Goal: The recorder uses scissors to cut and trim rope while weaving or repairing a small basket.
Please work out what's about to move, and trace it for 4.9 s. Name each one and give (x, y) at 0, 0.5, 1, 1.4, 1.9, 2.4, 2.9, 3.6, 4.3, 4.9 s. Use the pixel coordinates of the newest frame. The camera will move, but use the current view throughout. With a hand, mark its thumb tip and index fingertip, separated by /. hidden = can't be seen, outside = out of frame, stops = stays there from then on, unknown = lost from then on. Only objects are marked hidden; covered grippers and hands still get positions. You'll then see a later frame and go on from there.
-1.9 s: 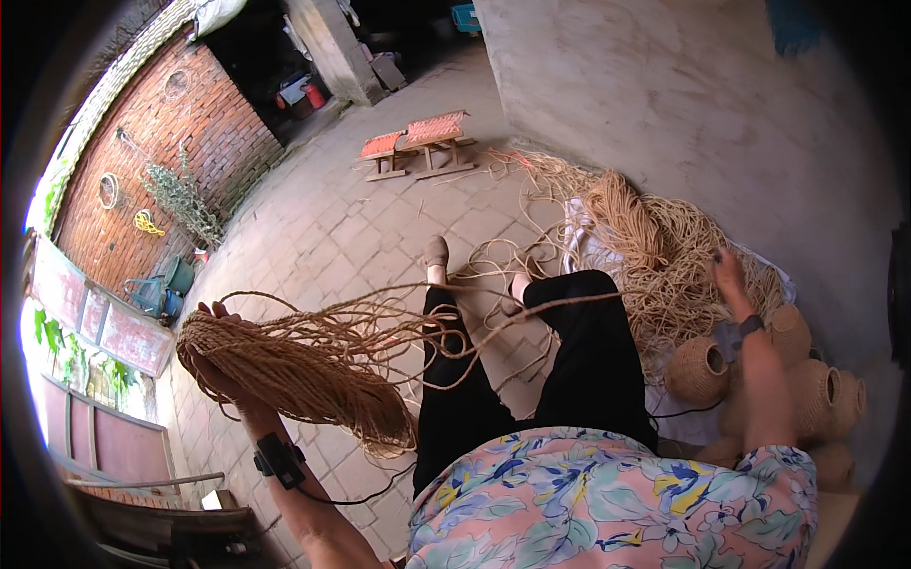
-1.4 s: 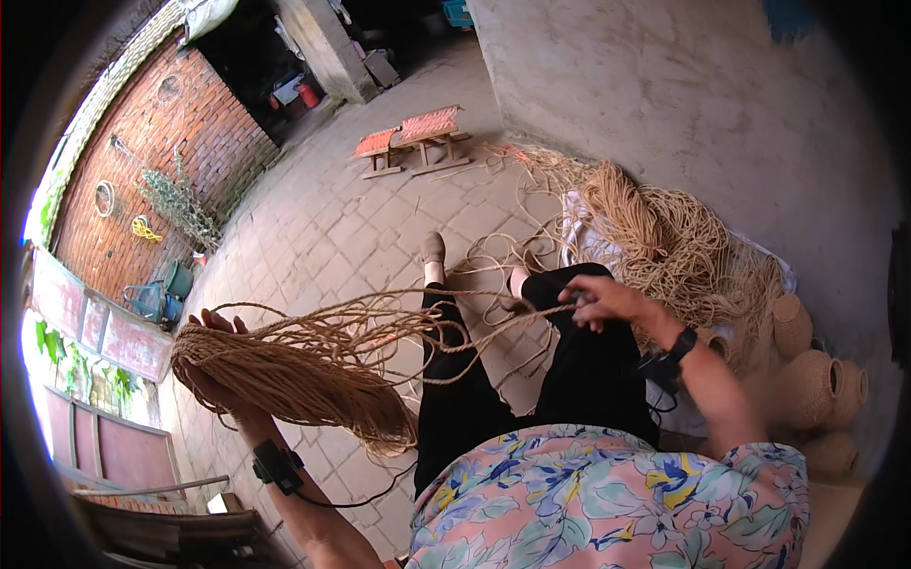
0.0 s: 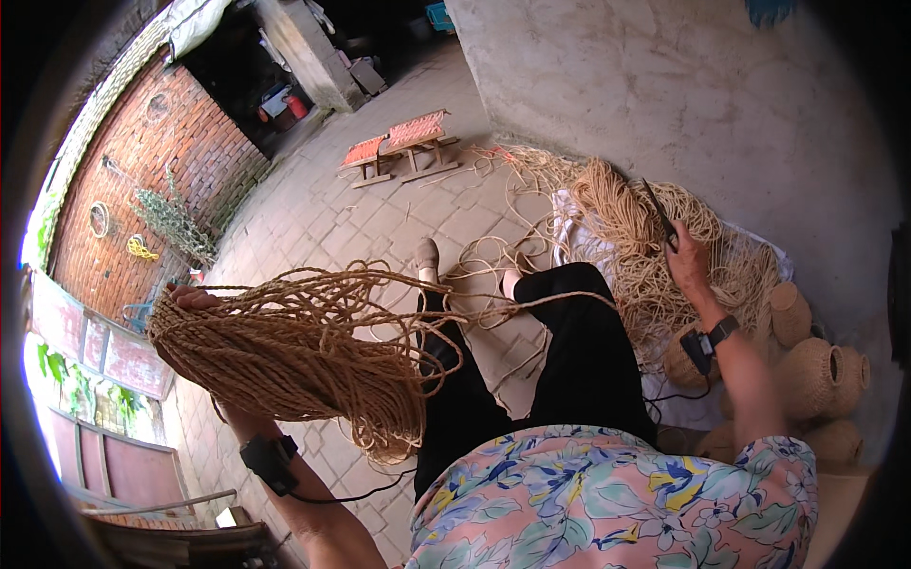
coiled bundle of tan rope: (285, 356) (294, 349) (300, 321) (330, 308) (332, 310) (341, 307) (342, 304) (367, 300) (468, 287) (466, 281)
black scissors: (666, 225) (469, 285) (499, 323) (510, 326) (516, 333) (511, 341) (519, 348) (621, 346) (355, 233) (360, 203)
left hand: (214, 374)/(223, 348) (221, 369)/(228, 341) (189, 323)/(212, 282) (210, 282)/(243, 245) (225, 267)/(252, 244) (235, 257)/(267, 233) (236, 253)/(269, 228) (259, 237)/(292, 211) (410, 203)/(435, 191) (429, 220)/(441, 191)
right hand: (667, 245)/(670, 226) (467, 317)/(460, 285) (493, 354)/(488, 328) (510, 353)/(507, 335) (512, 358)/(512, 343) (517, 365)/(506, 348) (522, 368)/(515, 354) (629, 392)/(610, 376) (421, 223)/(368, 211) (421, 223)/(377, 200)

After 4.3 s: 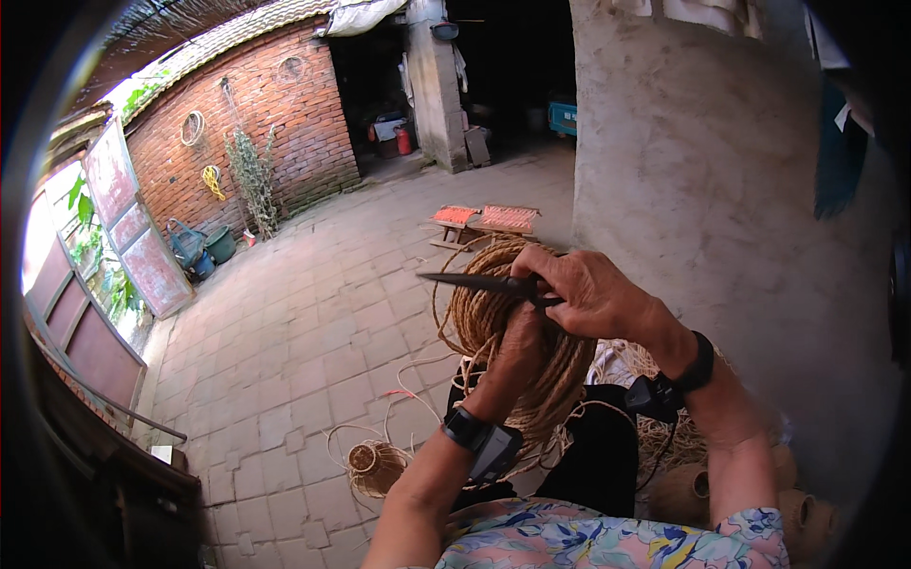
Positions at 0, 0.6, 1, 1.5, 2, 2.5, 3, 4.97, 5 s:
coiled bundle of tan rope: (552, 363) (551, 358) (554, 358) (486, 332) (440, 329) (334, 335) (339, 352) (365, 393) (373, 389)
black scissors: (505, 287) (519, 269) (537, 253) (646, 290) (603, 368) (710, 296) (806, 271) (638, 383) (645, 382)
left hand: (538, 284)/(556, 283) (546, 302)/(557, 284) (526, 291)/(554, 277) (421, 234)/(457, 230) (357, 222)/(386, 210) (266, 257)/(267, 239) (271, 270)/(274, 260) (267, 332)/(294, 298) (271, 329)/(298, 294)
right hand: (555, 303)/(525, 278) (556, 303)/(535, 273) (552, 289)/(540, 263) (620, 321)/(619, 305) (599, 389)/(607, 379) (708, 315)/(716, 305) (801, 289)/(810, 276) (628, 397)/(632, 391) (631, 397)/(636, 392)

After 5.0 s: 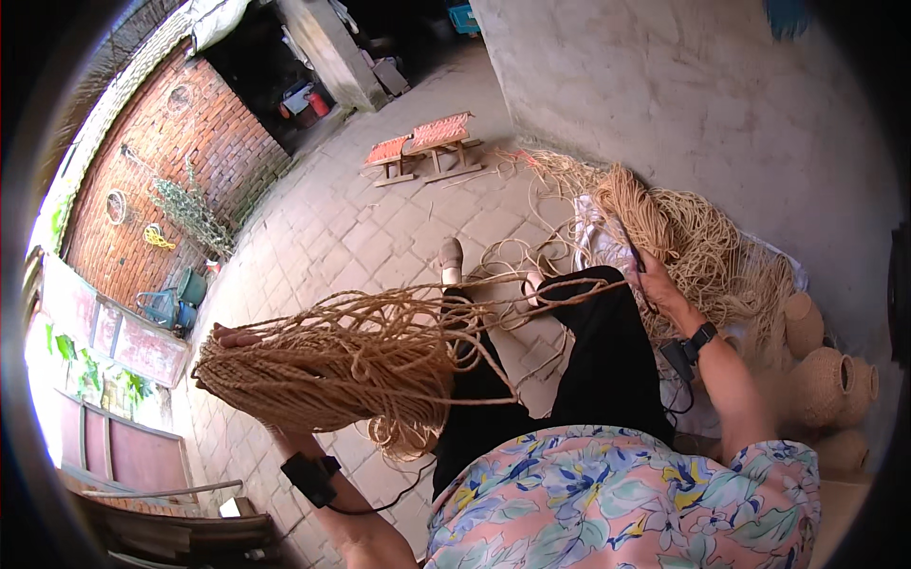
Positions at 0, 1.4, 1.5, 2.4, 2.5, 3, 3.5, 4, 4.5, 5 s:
coiled bundle of tan rope: (330, 373) (387, 358) (412, 367) (509, 373) (509, 374) (509, 372) (507, 374) (493, 342) (491, 331) (496, 330)
black scissors: (633, 253) (575, 237) (583, 216) (698, 147) (682, 192) (743, 286) (522, 304) (728, 175) (683, 228) (568, 270)
left hand: (210, 366)/(221, 317) (265, 418)/(287, 339) (305, 459)/(346, 390) (545, 451)/(542, 420) (548, 453)/(541, 424) (557, 441)/(557, 414) (558, 442)/(557, 405) (531, 372)/(546, 351) (475, 308)/(515, 303) (483, 315)/(519, 311)
right hand: (623, 275)/(626, 268) (580, 257)/(583, 242) (587, 237)/(589, 217) (685, 162)/(692, 159) (675, 209)/(675, 203) (745, 300)/(742, 290) (548, 322)/(527, 310) (710, 233)/(707, 209) (680, 250)/(669, 222) (577, 302)/(563, 291)

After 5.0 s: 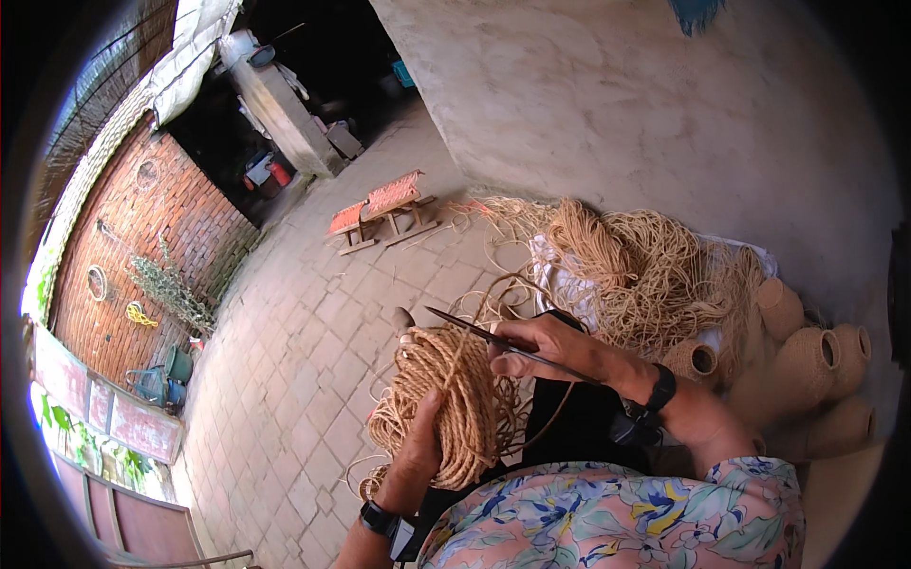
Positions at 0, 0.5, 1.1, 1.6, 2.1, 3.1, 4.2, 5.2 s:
coiled bundle of tan rope: (444, 398) (352, 389) (233, 394) (226, 414) (223, 429) (230, 433) (371, 405) (292, 419)
black scissors: (495, 340) (639, 250) (580, 310) (557, 354) (665, 283) (628, 279) (325, 386) (680, 262)
left hand: (428, 389)/(466, 377) (268, 367)/(299, 341) (138, 375)/(146, 357) (133, 389)/(138, 372) (136, 394)/(139, 378) (151, 401)/(143, 389) (303, 371)/(338, 337) (166, 400)/(183, 364)
right hand: (502, 371)/(497, 357) (624, 268)/(615, 258) (587, 329)/(584, 308) (575, 368)/(569, 349) (677, 301)/(674, 281) (635, 295)/(637, 280) (355, 366)/(338, 362) (697, 281)/(694, 261)

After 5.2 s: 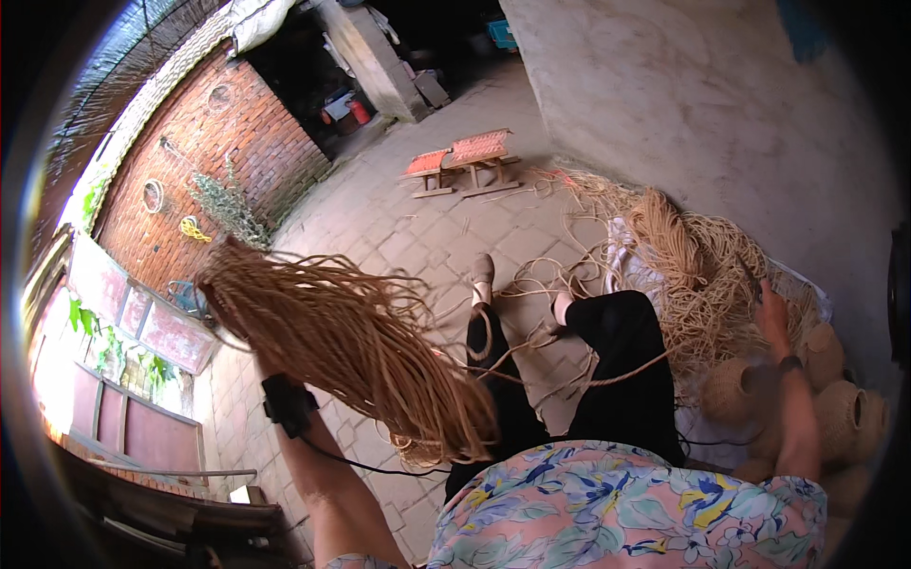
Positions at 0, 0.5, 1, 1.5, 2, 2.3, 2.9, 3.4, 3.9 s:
coiled bundle of tan rope: (353, 341) (332, 303) (354, 345) (363, 338) (501, 412) (511, 412) (525, 410) stops
black scissors: (754, 282) (600, 370) (729, 276) (579, 353) (617, 256) (767, 119) (757, 184) (536, 368) (666, 128)
left hand: (222, 301)/(250, 268) (217, 262)/(246, 227) (250, 311)/(277, 287) (267, 315)/(293, 282) (480, 465)/(491, 476) (503, 468)/(534, 436) (554, 450)/(564, 457) (567, 451)/(572, 442) (556, 436)/(568, 442)
right hand: (765, 305)/(767, 285) (622, 376)/(618, 362) (732, 296)/(735, 274) (587, 368)/(579, 359) (632, 273)/(629, 254) (760, 136)/(766, 119) (754, 208)/(756, 193) (567, 370)/(551, 356) (645, 145)/(648, 136)

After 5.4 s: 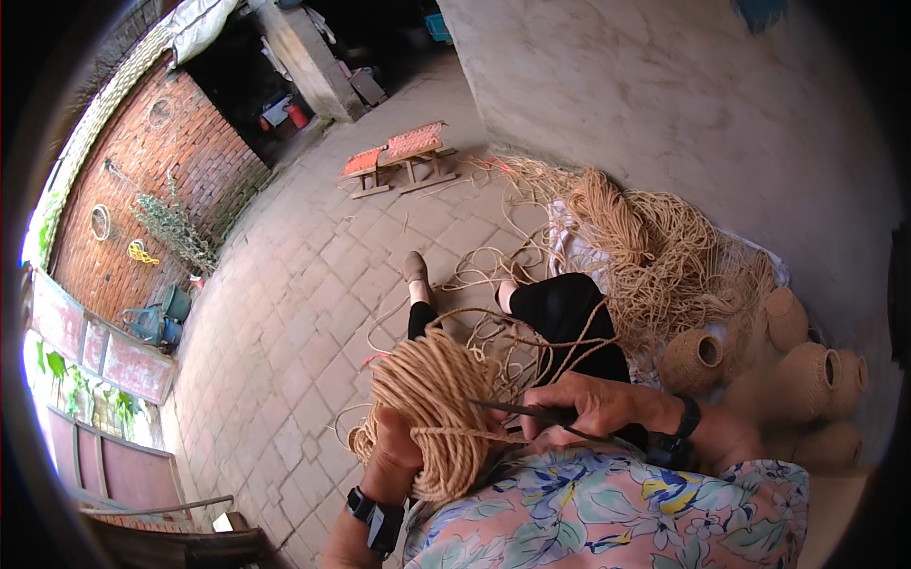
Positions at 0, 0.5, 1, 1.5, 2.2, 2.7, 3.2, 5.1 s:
coiled bundle of tan rope: (434, 405) (298, 368) (259, 377) (276, 376) (288, 346) (322, 329) (326, 324) (425, 330)
black scissors: (541, 414) (612, 325) (793, 189) (809, 106) (575, 369) (676, 265) (573, 355) (409, 317)
left hand: (375, 415)/(469, 379) (197, 342)/(219, 299) (171, 340)/(172, 330) (201, 319)/(205, 312) (182, 304)/(197, 280) (201, 291)/(215, 274) (249, 262)/(254, 251) (471, 319)/(477, 296)
right hand: (549, 447)/(536, 436) (612, 345)/(610, 338) (782, 200)/(791, 191) (796, 117)/(806, 95) (584, 389)/(580, 371) (683, 283)/(683, 267) (575, 368)/(574, 346) (448, 294)/(419, 295)

